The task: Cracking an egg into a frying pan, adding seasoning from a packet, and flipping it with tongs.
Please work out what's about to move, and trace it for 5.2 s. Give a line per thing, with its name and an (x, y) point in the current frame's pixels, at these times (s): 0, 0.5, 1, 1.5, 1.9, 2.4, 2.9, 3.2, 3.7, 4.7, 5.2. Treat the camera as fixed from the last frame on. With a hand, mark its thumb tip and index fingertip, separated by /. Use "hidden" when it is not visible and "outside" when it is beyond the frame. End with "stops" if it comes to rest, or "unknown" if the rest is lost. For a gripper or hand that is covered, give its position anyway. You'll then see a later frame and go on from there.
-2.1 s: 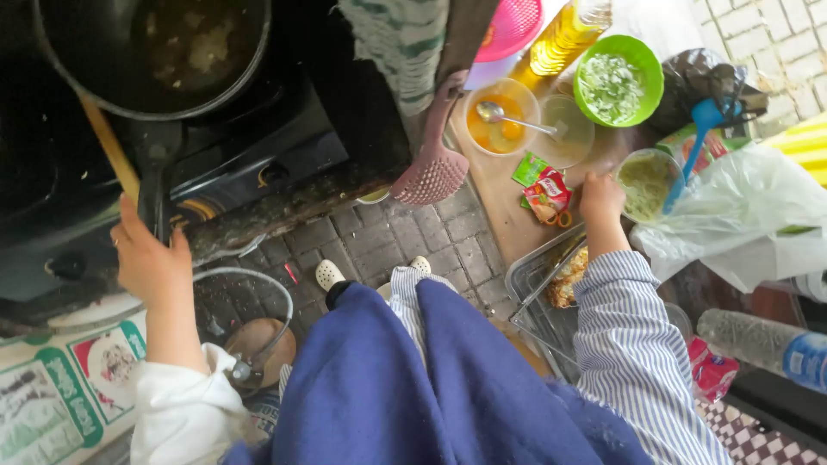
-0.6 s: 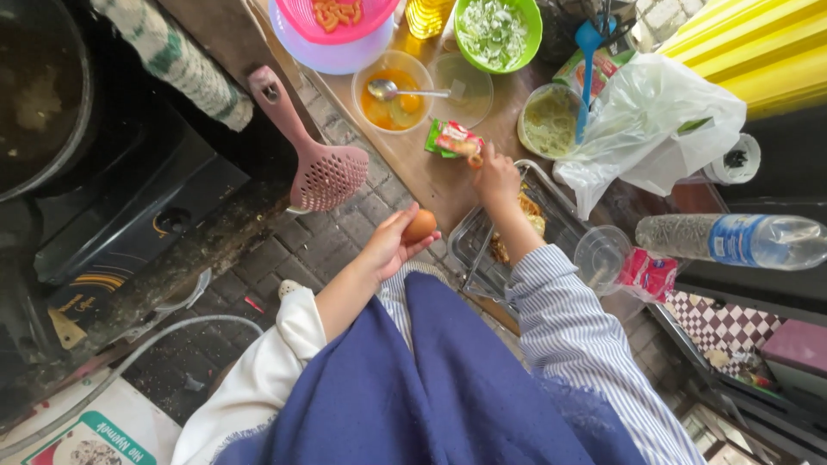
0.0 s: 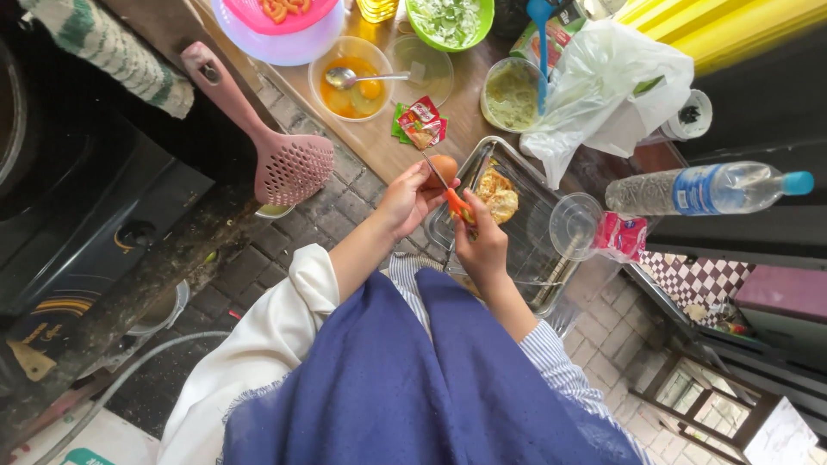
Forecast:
brown egg: (441, 171) (432, 175) (389, 205) (119, 239) outside outside outside outside outside outside hidden
orange-handled scissors: (452, 198) (488, 196) (456, 138) (444, 152) stops
left hand: (430, 160)/(442, 158) (421, 163)/(433, 164) (392, 209)/(387, 186) (135, 244)/(107, 213) outside outside outside outside outside outside outside
right hand: (455, 216)/(464, 194) (476, 211)/(498, 193) (423, 163)/(432, 164) (133, 239)/(115, 214) outside outside outside outside outside outside (79, 414)/(82, 418)

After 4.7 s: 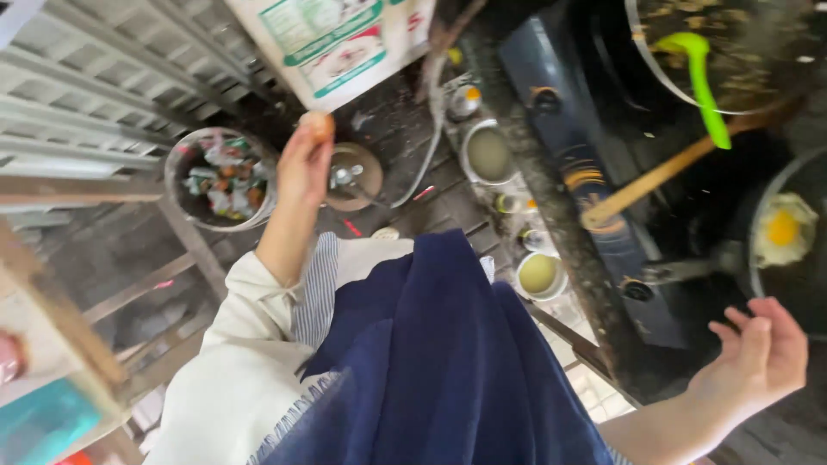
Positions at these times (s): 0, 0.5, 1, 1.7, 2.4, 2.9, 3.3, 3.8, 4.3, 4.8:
left hand: (314, 132)/(309, 122) (314, 142)/(305, 135) (514, 215)/(517, 211) (574, 280)/(571, 271) outside outside outside outside outside outside
right hand: (761, 317)/(765, 303) (663, 378)/(662, 384) outside outside outside outside outside outside outside outside

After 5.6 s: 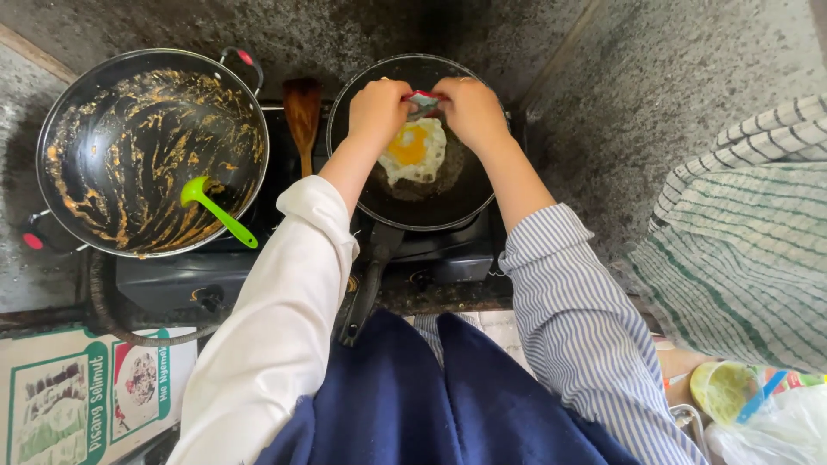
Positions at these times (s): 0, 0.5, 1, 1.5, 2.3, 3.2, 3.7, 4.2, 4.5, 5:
red seasoning packet: (421, 99) (422, 107) (427, 110) (420, 115) (413, 104) (419, 107) (426, 101) (473, 274) (583, 394) (677, 367)
green seasoning packet: (638, 356) (638, 356) (638, 356) (638, 356) (638, 356) (638, 356) (638, 356) (638, 356) (638, 356) (654, 371)
left hand: (413, 106)/(411, 101) (410, 109)/(400, 116) (415, 105)/(420, 107) (415, 105)/(415, 112) (402, 98)/(404, 104) (409, 101)/(412, 108) (408, 97)/(417, 72) (571, 235)/(553, 216) outside (614, 355)/(637, 346)
right hand: (447, 104)/(434, 99) (461, 103)/(449, 105) (444, 110)/(436, 112) (440, 103)/(432, 105) (440, 105)/(427, 99) (439, 107)/(435, 111) (447, 101)/(444, 107) (487, 296)/(481, 308) (601, 418)/(595, 422) (672, 388)/(654, 385)

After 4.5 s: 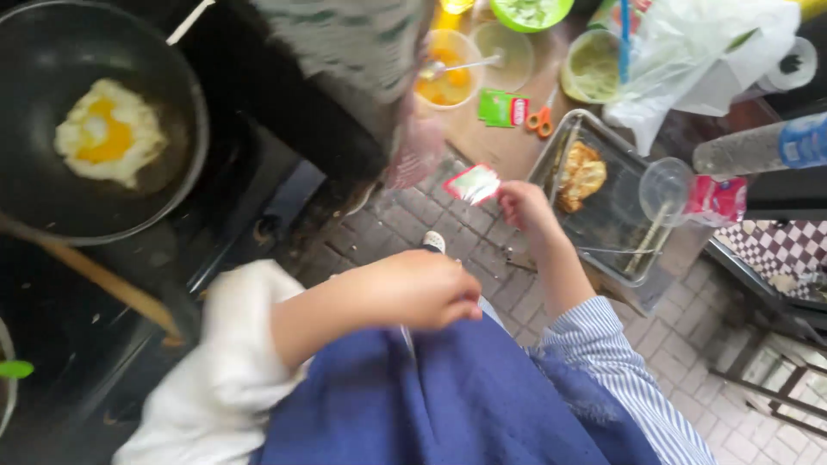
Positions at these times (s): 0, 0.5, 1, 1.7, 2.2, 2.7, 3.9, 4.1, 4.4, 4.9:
red seasoning packet: (473, 185) (538, 86) (547, 81) stops
green seasoning packet: (504, 110) (512, 113) (526, 112) (374, 223) outside (46, 121) outside (87, 115) (406, 212) (528, 150)
left hand: (473, 305)/(466, 304) (495, 124)/(503, 99) (518, 145)/(497, 97) (366, 241)/(365, 234) (23, 180)/(22, 180) (55, 128)/(52, 142) outside outside unknown
right hand: (498, 190)/(497, 197) (550, 106)/(535, 118) (568, 108)/(558, 112) (387, 191)/(377, 171) (39, 138)/(50, 127) (78, 92)/(75, 92) (27, 49)/(10, 37) (130, 86)/(117, 77) (433, 203)/(431, 196) (508, 162)/(509, 165)

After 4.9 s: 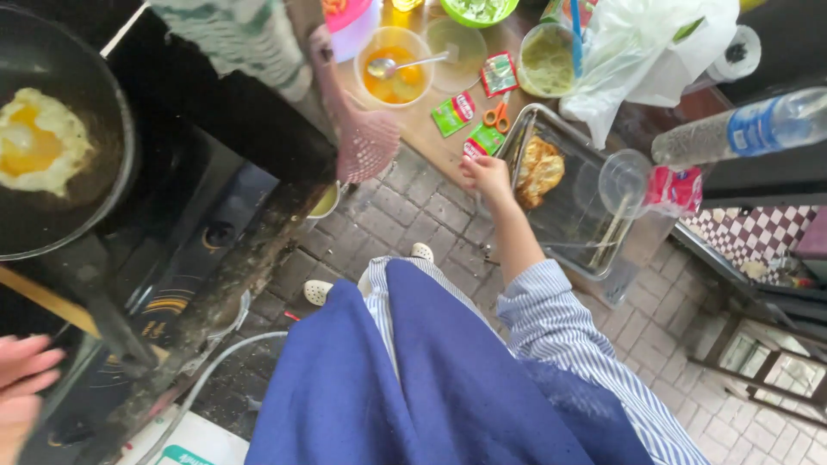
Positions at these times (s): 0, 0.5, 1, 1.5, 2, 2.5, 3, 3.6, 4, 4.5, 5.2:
green seasoning packet: (482, 145) (484, 144) (484, 144) (491, 145) (466, 96) (426, 49) (396, 62) (394, 75) (394, 82) (481, 133) (481, 133)
left hand: (26, 407)/(17, 345) (474, 186)/(474, 175) (458, 164)/(456, 162) (468, 139)/(466, 140) (460, 98)/(453, 110) (424, 58)/(404, 63) (399, 74)/(400, 84) (395, 88)/(398, 100) (393, 94)/(394, 106) (410, 130)/(414, 141) (463, 94)/(453, 97)
right hand: (462, 158)/(465, 161) (488, 112)/(485, 106) (491, 120)/(483, 120) (530, 105)/(527, 101) (482, 100)/(480, 106) (450, 36)/(442, 47) (398, 42)/(393, 41) (401, 49)/(386, 54) (400, 56)/(397, 55) (490, 96)/(484, 93) (497, 56)/(492, 56)

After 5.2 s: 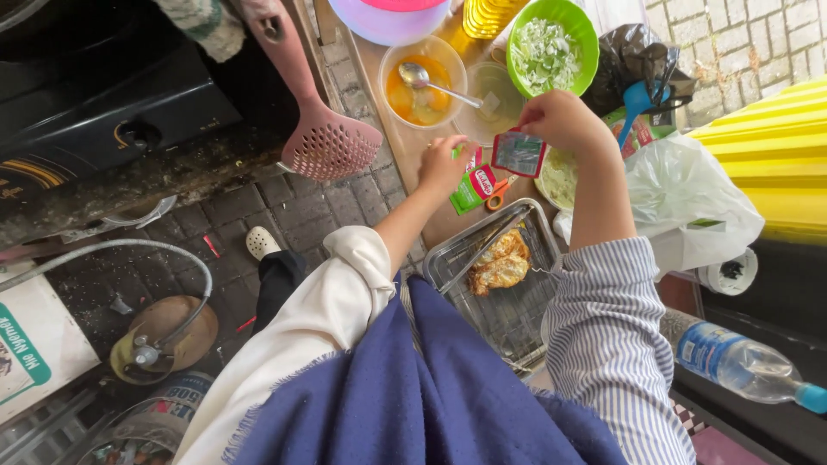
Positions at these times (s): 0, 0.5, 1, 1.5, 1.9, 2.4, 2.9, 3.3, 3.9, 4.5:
red seasoning packet: (518, 154) (449, 90) (439, 104) (463, 78) (454, 76) (445, 78) (444, 81) (442, 83) (446, 83) (451, 87)
left hand: (474, 146)/(465, 141) (446, 112)/(455, 117) (444, 124)/(444, 116) (447, 83)/(434, 78) (438, 87)/(426, 83) (428, 78)/(428, 77) (429, 82)/(430, 79) (426, 88)/(429, 79) (424, 84)/(429, 78) (426, 90)/(429, 93)
right hand: (524, 132)/(520, 129) (463, 63)/(449, 42) (444, 69)/(436, 41) (469, 77)/(463, 73) (479, 65)/(465, 63) (461, 77)/(449, 82) (452, 80)/(449, 79) (453, 87)/(448, 86) (445, 85)/(453, 88) (482, 83)/(471, 84)

